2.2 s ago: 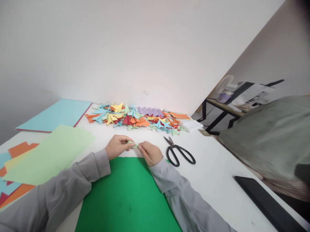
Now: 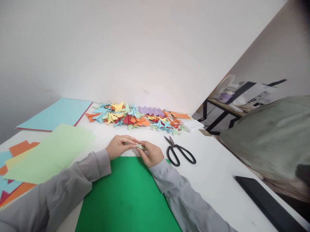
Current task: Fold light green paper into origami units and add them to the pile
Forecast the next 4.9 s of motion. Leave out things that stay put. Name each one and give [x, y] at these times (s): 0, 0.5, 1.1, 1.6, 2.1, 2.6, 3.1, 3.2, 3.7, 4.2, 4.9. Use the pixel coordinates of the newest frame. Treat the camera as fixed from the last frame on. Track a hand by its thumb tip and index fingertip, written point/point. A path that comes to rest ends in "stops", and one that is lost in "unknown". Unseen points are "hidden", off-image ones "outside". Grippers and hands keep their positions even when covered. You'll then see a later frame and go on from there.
left hand: [137, 147]/[139, 145] [138, 149]/[136, 151] [138, 147]/[138, 149] [137, 147]/[138, 148] [135, 144]/[138, 144] [136, 146]/[137, 148] [135, 144]/[136, 145] [136, 144]/[136, 145] [136, 144]/[136, 147] [135, 148]/[138, 131] [136, 145]/[138, 144]
right hand: [138, 149]/[137, 144] [137, 150]/[137, 152] [139, 148]/[137, 150] [139, 149]/[137, 150] [139, 147]/[137, 146] [138, 149]/[137, 151] [139, 147]/[138, 146] [138, 147]/[137, 144] [139, 146]/[136, 146] [141, 143]/[139, 146] [139, 144]/[139, 149]

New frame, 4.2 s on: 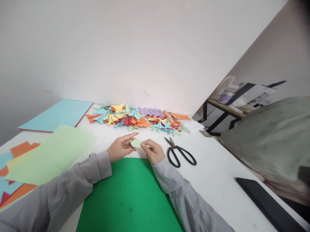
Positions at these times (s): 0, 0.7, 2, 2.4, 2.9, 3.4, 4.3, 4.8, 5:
small light green folded origami paper: [136, 144] [136, 148] [135, 147] [135, 146] [133, 145] [128, 143] [129, 148] [131, 148] [132, 147]
left hand: [136, 149]/[138, 133] [137, 146]/[139, 145] [137, 150]/[139, 140] [135, 148]/[138, 140] [132, 146]/[136, 140] [129, 144]/[131, 136] [132, 150]/[134, 146] [132, 148]/[134, 147] [131, 147]/[133, 146]
right hand: [142, 144]/[140, 148] [140, 145]/[139, 150] [138, 150]/[139, 153] [138, 148]/[137, 151] [136, 148]/[136, 145] [137, 146]/[133, 146] [138, 149]/[134, 149] [138, 149]/[135, 152] [137, 148]/[135, 149]

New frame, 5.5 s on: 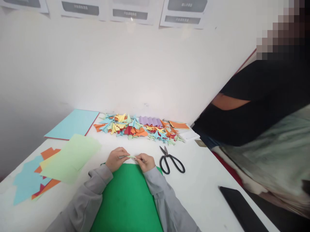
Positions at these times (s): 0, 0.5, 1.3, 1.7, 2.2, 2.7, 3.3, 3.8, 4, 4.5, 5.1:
small light green folded origami paper: [131, 157] [130, 159] [129, 155] [131, 153] [133, 152] stops
left hand: [129, 157]/[130, 156] [131, 159]/[132, 159] [131, 157]/[132, 152] [131, 157]/[131, 148] [130, 158]/[130, 152] [131, 160]/[131, 154] [131, 160]/[131, 155] [131, 157]/[130, 154] [132, 159]/[131, 156] stops
right hand: [136, 158]/[135, 160] [134, 160]/[130, 159] [135, 160]/[133, 151] [139, 155]/[136, 152] [140, 154]/[140, 150] [142, 152]/[146, 144] [142, 153]/[145, 144] [135, 157]/[134, 151] [134, 157]/[133, 155] stops

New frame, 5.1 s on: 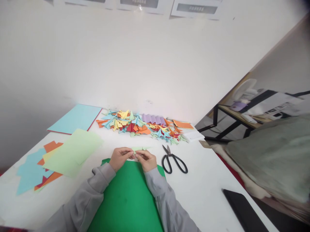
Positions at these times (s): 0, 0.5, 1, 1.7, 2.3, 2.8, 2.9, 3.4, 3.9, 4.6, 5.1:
right hand: [135, 155]/[135, 152] [135, 154]/[135, 153] [135, 154]/[136, 153] [137, 154]/[136, 152] [135, 154]/[136, 157] [135, 154]/[137, 159] [135, 154]/[137, 158] [136, 154]/[136, 158] [135, 154]/[135, 157] [134, 155]/[136, 159] [135, 153]/[136, 160]

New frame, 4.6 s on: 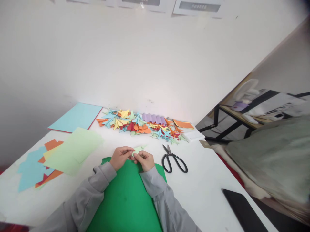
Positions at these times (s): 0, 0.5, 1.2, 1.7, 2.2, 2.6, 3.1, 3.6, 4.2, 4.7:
small light green folded origami paper: [137, 150] [137, 150] [138, 150] [137, 150] [137, 149] [138, 149] [137, 149] [132, 147] [133, 147] [131, 149]
left hand: [134, 152]/[135, 151] [136, 155]/[136, 151] [135, 154]/[135, 149] [135, 154]/[135, 149] [135, 154]/[134, 149] [136, 155]/[135, 150] [137, 156]/[134, 146] [129, 144]/[127, 144] [135, 152]/[134, 144] [134, 152]/[135, 150]
right hand: [134, 153]/[136, 158] [135, 152]/[136, 159] [135, 152]/[136, 157] [136, 152]/[135, 156] [136, 153]/[135, 157] [135, 153]/[137, 158] [137, 154]/[138, 158] [137, 154]/[137, 148] stops

